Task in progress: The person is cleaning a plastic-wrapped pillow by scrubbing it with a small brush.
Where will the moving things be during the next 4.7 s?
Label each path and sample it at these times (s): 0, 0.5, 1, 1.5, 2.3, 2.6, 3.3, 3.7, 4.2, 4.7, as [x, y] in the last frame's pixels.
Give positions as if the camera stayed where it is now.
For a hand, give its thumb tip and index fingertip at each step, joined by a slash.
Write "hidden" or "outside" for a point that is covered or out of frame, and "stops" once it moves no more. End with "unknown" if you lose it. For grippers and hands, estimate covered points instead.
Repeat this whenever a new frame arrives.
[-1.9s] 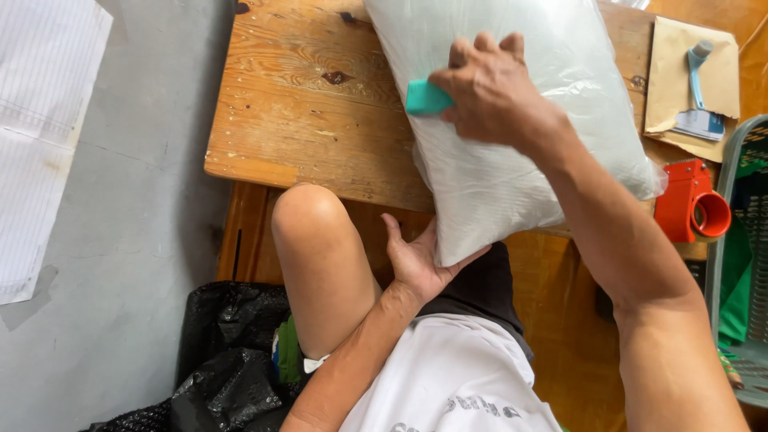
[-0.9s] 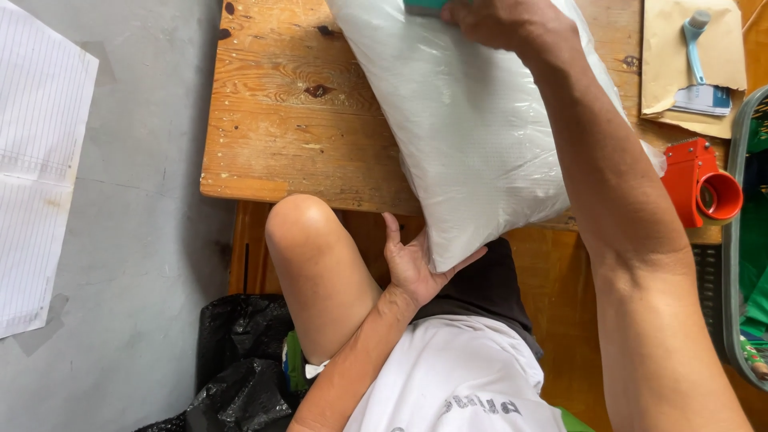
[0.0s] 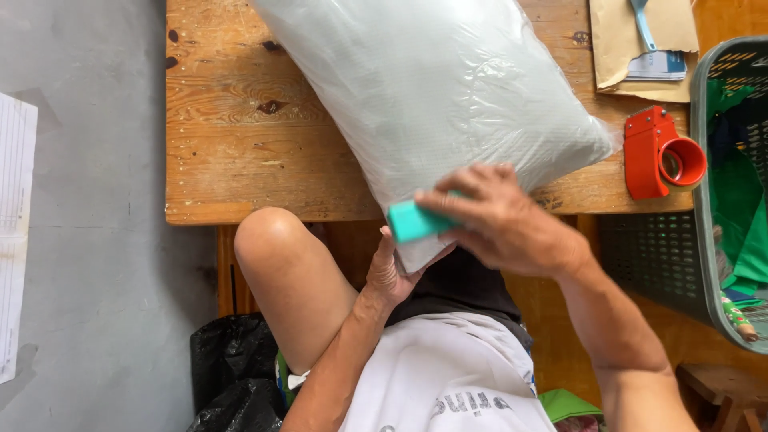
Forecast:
teal scrub brush: [420, 218] [443, 61] [442, 232] [488, 121] [560, 140] [519, 187] [442, 236] [407, 223] [449, 241] [561, 156]
left hand: [380, 218]/[424, 199] [403, 219]/[419, 201] [395, 218]/[412, 206] [402, 219]/[411, 207] [405, 219]/[415, 207] [407, 212]/[427, 199] [384, 217]/[422, 203] [353, 226]/[410, 211] [425, 228]/[424, 214] [400, 226]/[400, 216]
right hand: [440, 234]/[415, 202] [456, 84]/[442, 47] [442, 254]/[443, 216] [486, 149]/[504, 107] [539, 155]/[572, 125] [498, 204]/[544, 170] [433, 257]/[455, 218] [411, 243]/[404, 204] [445, 260]/[461, 228] [548, 172]/[584, 134]

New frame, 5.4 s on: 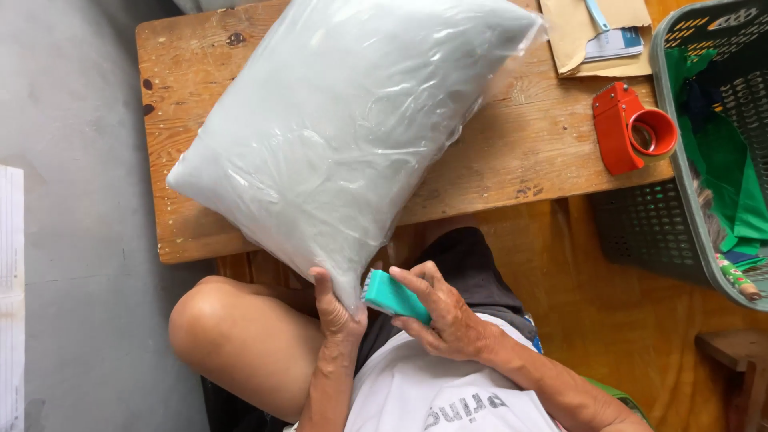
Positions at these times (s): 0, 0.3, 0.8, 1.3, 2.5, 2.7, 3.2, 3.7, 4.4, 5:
white plastic-wrapped pillow: [348, 126] [347, 123] [320, 137] [317, 145] [315, 144] [315, 138] [326, 134] [320, 136] [318, 144] [308, 143]
teal scrub brush: [394, 296] [370, 244] [544, 67] [429, 154] [524, 130] [477, 170] [575, 151] [403, 95] [337, 146] [459, 83]
left hand: [313, 271]/[336, 238] [304, 254]/[314, 249] [219, 257]/[231, 256] [255, 230]/[133, 162] [340, 226]/[284, 127] [336, 224]/[281, 121] [335, 229]/[276, 117] [347, 205]/[270, 110] [359, 216]/[278, 131] [369, 151]/[276, 68]
right hand: [396, 317]/[395, 269] [363, 260]/[358, 251] [542, 72]/[574, 42] [421, 173]/[447, 136] [512, 137]/[549, 108] [455, 183]/[500, 157] [554, 153]/[611, 140] [399, 109]/[400, 74] [340, 176]/[314, 145] [462, 92]/[465, 76]

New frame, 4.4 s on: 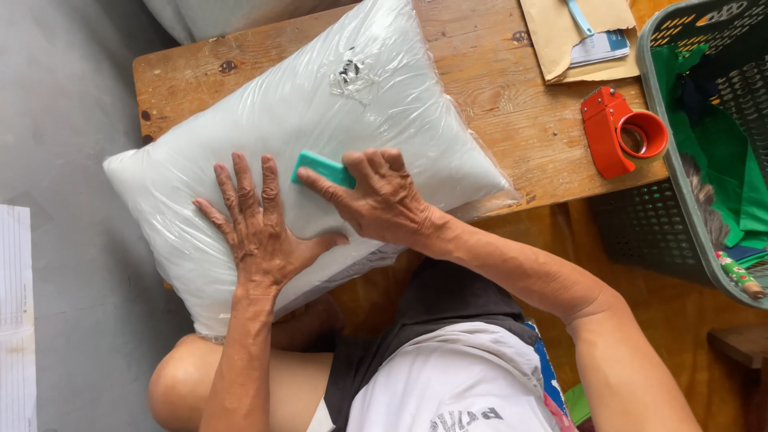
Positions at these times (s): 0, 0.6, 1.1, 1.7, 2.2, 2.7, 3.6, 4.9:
white plastic-wrapped pillow: [306, 168] [295, 169] [301, 169] [298, 169] [303, 172] [295, 185] [296, 177] [291, 173]
teal scrub brush: [322, 172] [445, 96] [337, 110] [408, 48] outside outside outside [439, 111]
left hand: [351, 236]/[265, 158] [356, 172]/[259, 100] [359, 181]/[267, 124] [368, 185]/[273, 126] [373, 191]/[276, 134] stops
right hand: [327, 200]/[300, 171] [449, 105]/[452, 88] [340, 136]/[324, 103] [410, 65]/[426, 24] [401, 11]/outside [385, 16]/[382, 5] [380, 25]/outside [445, 134]/[458, 89]

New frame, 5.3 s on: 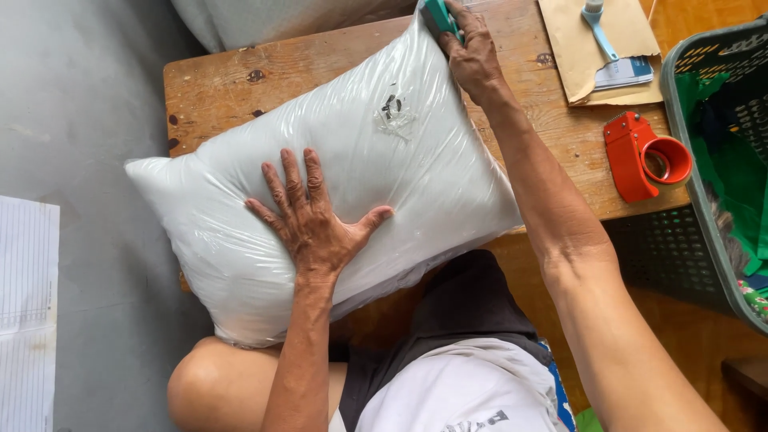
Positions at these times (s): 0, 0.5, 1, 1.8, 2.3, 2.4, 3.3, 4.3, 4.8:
white plastic-wrapped pillow: [330, 186] [332, 183] [327, 186] [345, 169] [355, 162] [358, 164] [353, 174] [390, 195] [370, 167]
teal scrub brush: [438, 17] [523, 261] [521, 226] [458, 154] [477, 144] [474, 150] [471, 138] [627, 50] [543, 167]
left hand: [394, 208]/[307, 149] [383, 193]/[296, 135] [159, 261]/[138, 293] [235, 236]/[226, 227] [266, 232]/[253, 233] [269, 249]/[268, 249] [276, 299]/[253, 278] [129, 232]/[166, 236] [256, 223]/[246, 233]
right hand: [442, 32]/outside [544, 273]/[516, 244] [523, 242]/[522, 206] [441, 186]/[435, 175] [465, 153]/[486, 148] [459, 159]/[485, 159] [466, 133]/[452, 154] [692, 12]/outside [525, 176]/[559, 152]

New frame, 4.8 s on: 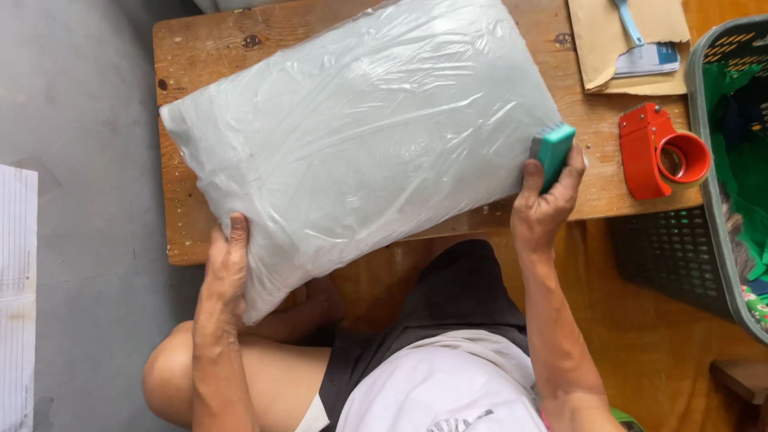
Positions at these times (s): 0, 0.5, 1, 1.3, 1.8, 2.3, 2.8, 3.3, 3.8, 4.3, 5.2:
white plastic-wrapped pillow: [366, 144] [377, 131] [377, 131] [367, 134] [369, 124] [368, 133] [374, 125] stops
teal scrub brush: [552, 154] [400, 221] [572, 88] [562, 98] [490, 87] [574, 94] [411, 193] [407, 154] [552, 62] [413, 170] [353, 155]
left hand: [241, 199]/[234, 207] [298, 218]/[207, 195] [275, 211]/[221, 187] [282, 222]/[172, 180] [335, 232]/[286, 116] [324, 236]/[284, 111] [356, 224]/[311, 90] [365, 223]/[292, 96] [367, 228]/[301, 107] [362, 230]/[300, 102] [368, 218]/[285, 113]
right hand: [531, 163]/[571, 139] [381, 241]/[392, 220] [561, 86]/[607, 65] [554, 106]/[594, 67] [472, 99]/[500, 63] [574, 99]/[592, 85] [404, 198]/[394, 198] [397, 174]/[403, 148] [548, 67]/[558, 49] [399, 187]/[402, 169] [355, 179]/[343, 148]

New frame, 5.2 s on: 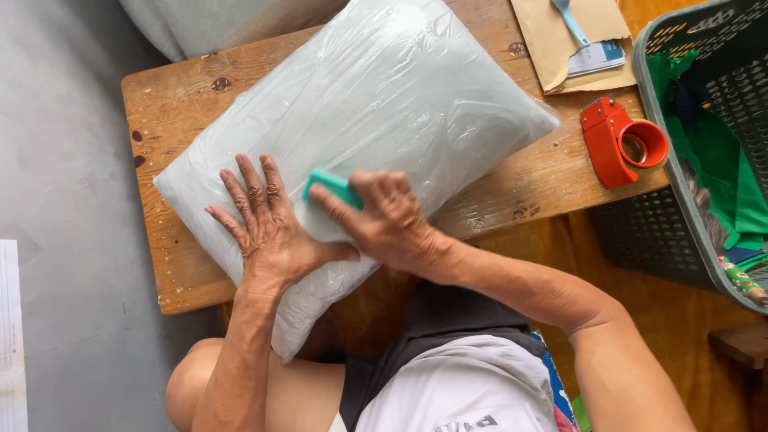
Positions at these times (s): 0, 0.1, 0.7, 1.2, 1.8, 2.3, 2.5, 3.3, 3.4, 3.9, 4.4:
white plastic-wrapped pillow: [348, 156] [347, 158] [338, 163] [344, 158] [341, 164] [335, 166] [340, 163] [337, 165] [336, 164] [337, 165] [333, 172]
teal scrub brush: [332, 188] [402, 104] [502, 48] [349, 123] [455, 25] [492, 48] [446, 12] [449, 21] [451, 45] [339, 52] [382, 17]
left hand: [355, 245]/[262, 155] [365, 254]/[265, 156] [359, 227]/[266, 156] [367, 234]/[261, 164] [366, 233]/[261, 161] [336, 189]/[237, 129] [346, 189]/[249, 127] [350, 199]/[236, 145] [352, 200]/[237, 146] [360, 208]/[241, 153] [361, 209]/[243, 156]
right hand: [337, 211]/[322, 183] [384, 114]/[393, 81] [500, 52]/[519, 29] [350, 138]/[333, 116] [456, 29]/[462, 10] [504, 54]/[497, 57] [448, 26]/outside [460, 31]/[451, 6] [441, 54]/[437, 52] [345, 78]/[334, 28] [375, 33]/[369, 5]

